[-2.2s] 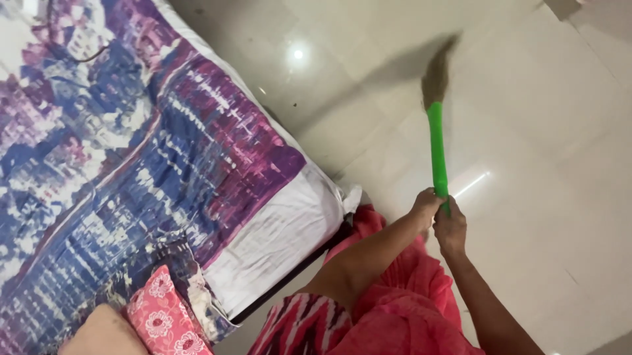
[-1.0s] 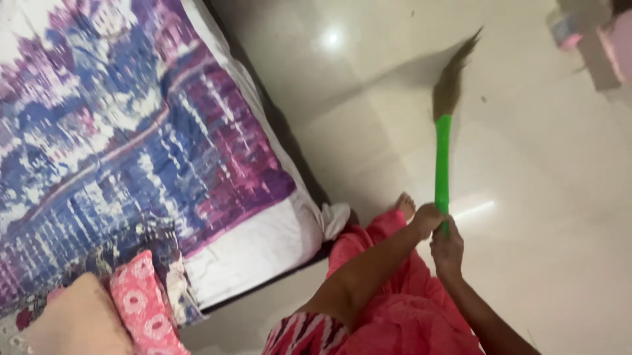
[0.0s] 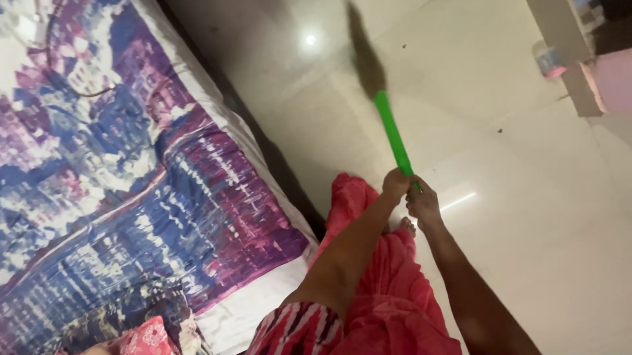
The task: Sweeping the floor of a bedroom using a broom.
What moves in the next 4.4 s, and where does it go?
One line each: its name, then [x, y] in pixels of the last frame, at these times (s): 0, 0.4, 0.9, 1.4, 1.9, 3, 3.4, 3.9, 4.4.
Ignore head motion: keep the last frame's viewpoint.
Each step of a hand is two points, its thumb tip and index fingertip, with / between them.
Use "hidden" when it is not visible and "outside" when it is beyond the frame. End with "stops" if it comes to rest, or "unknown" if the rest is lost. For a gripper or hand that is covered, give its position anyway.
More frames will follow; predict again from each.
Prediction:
grass broom with green handle: [383, 105] [465, 167] [443, 140] [418, 176] [456, 126] outside [253, 21] outside [210, 11]
left hand: [415, 175]/[413, 177] [451, 233]/[441, 229] [434, 236]/[424, 229] [435, 249]/[428, 248] [446, 211]/[440, 212] [397, 59]/[397, 64] [344, 61]/[343, 60] [330, 38]/[329, 40] [298, 45]/[300, 46]
right hand: [409, 185]/[405, 178] [443, 233]/[438, 234] [425, 247]/[426, 233] [436, 263]/[430, 252] [429, 219]/[428, 209] [378, 45]/[376, 44] [329, 52]/[322, 35] [312, 32]/[308, 24] [260, 23]/[258, 9]

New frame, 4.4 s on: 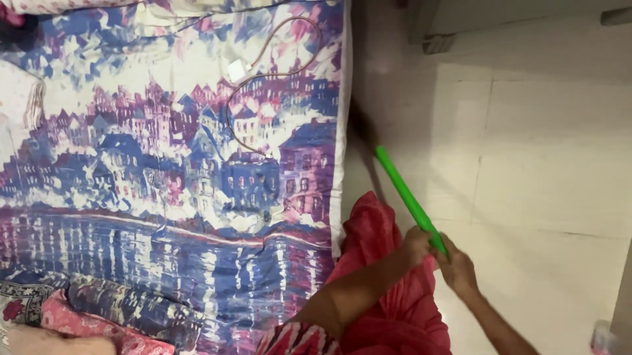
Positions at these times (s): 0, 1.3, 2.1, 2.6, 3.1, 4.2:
grass broom with green handle: [388, 165] [379, 53] [492, 134] [582, 148] [580, 272] outside
left hand: [435, 233]/[436, 233] [389, 106]/[391, 105] [491, 222]/[485, 221] [539, 217]/[533, 213] [507, 318]/[501, 309] outside
right hand: [437, 250]/[440, 231] [391, 111]/[385, 109] [506, 224]/[504, 215] [557, 221]/[547, 214] [526, 327]/[522, 317] outside

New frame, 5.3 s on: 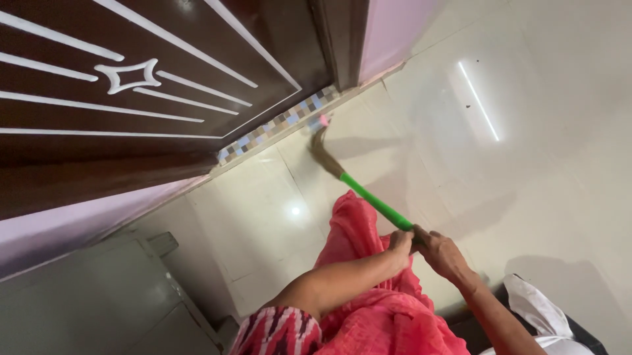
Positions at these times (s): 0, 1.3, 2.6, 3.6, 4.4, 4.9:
grass broom with green handle: [353, 184] [445, 186] [319, 190] [316, 206] [343, 161] [403, 175]
small plastic bottle with pink cap: [318, 123] [317, 126] [244, 163] hidden hidden hidden
left hand: [414, 230]/[418, 230] [492, 261]/[489, 267] [405, 217]/[409, 218] [396, 232]/[399, 234] [398, 205]/[398, 207] [456, 248]/[456, 248]
right hand: [418, 245]/[416, 224] [485, 267]/[494, 256] [430, 235]/[404, 211] [402, 258]/[391, 233] [388, 224]/[392, 219] [455, 276]/[461, 253]

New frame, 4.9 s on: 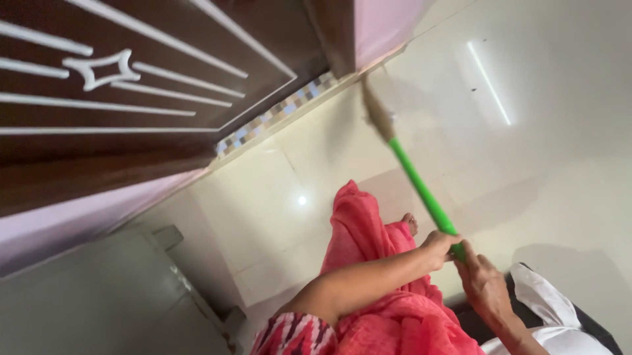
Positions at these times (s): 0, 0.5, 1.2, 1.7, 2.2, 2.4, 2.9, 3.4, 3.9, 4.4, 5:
grass broom with green handle: [405, 162] [428, 135] [482, 145] [580, 65] [539, 116] [564, 110] outside [600, 196] outside outside outside
small plastic bottle with pink cap: hidden hidden [538, 55] outside outside stops
left hand: [461, 235]/[460, 236] [486, 191]/[488, 192] [540, 190]/[536, 199] [617, 127]/[604, 135] [610, 172]/[596, 189] [627, 158]/[616, 165] outside/[626, 114] [572, 248]/[546, 243] outside/[615, 160] outside outside/[631, 206]
right hand: [458, 264]/[464, 241] [491, 208]/[496, 192] [566, 217]/[561, 199] [620, 150]/[624, 141] [630, 195]/[630, 182] [629, 172]/[626, 174] outside [559, 237]/[543, 239] [629, 160]/[612, 161] outside outside

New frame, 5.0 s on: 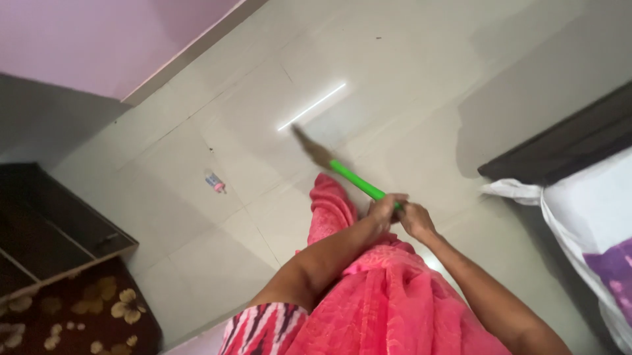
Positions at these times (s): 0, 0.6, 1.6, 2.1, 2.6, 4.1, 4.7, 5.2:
grass broom with green handle: [343, 171] [467, 143] [313, 98] [439, 69] [362, 85] [329, 8] [456, 51] [362, 21]
left hand: [406, 197]/[407, 204] [457, 222]/[455, 227] [368, 131]/[371, 140] [447, 130]/[446, 137] [416, 121]/[413, 131] [394, 58]/[393, 73] [387, 56]/[381, 63] [389, 76]/[388, 83]
right hand: [400, 209]/[400, 211] [437, 228]/[440, 221] [364, 150]/[366, 144] [435, 136]/[434, 135] [397, 135]/[397, 134] [381, 51]/[383, 45] [430, 112]/[435, 118] [378, 58]/[377, 63]

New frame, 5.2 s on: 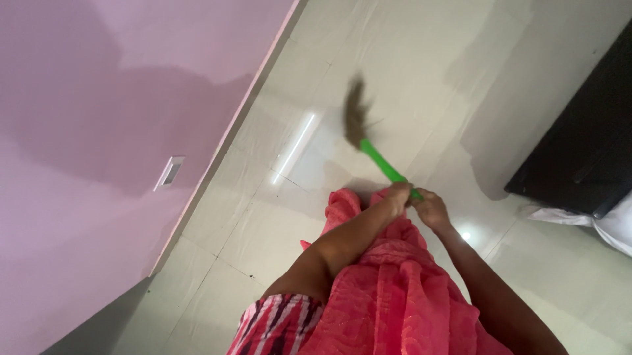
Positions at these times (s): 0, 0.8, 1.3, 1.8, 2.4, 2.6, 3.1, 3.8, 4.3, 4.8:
grass broom with green handle: [369, 150] [400, 17] [311, 84] [298, 123] [278, 58] [233, 130] [197, 264] [288, 135] [280, 150] [186, 262]
left hand: [413, 182]/[414, 186] [450, 73]/[451, 76] [373, 95]/[376, 98] [379, 107]/[371, 116] [339, 70]/[338, 75] [288, 128]/[287, 130] [267, 193]/[266, 194] [362, 132]/[363, 131] [322, 143]/[324, 144] [227, 249]/[230, 247]
right hand: [414, 196]/[412, 197] [447, 70]/[440, 71] [372, 92]/[370, 90] [384, 118]/[376, 111] [327, 81]/[329, 89] [278, 140]/[279, 146] [261, 220]/[256, 219] [349, 158]/[351, 158] [318, 157]/[319, 161] [218, 265]/[221, 267]

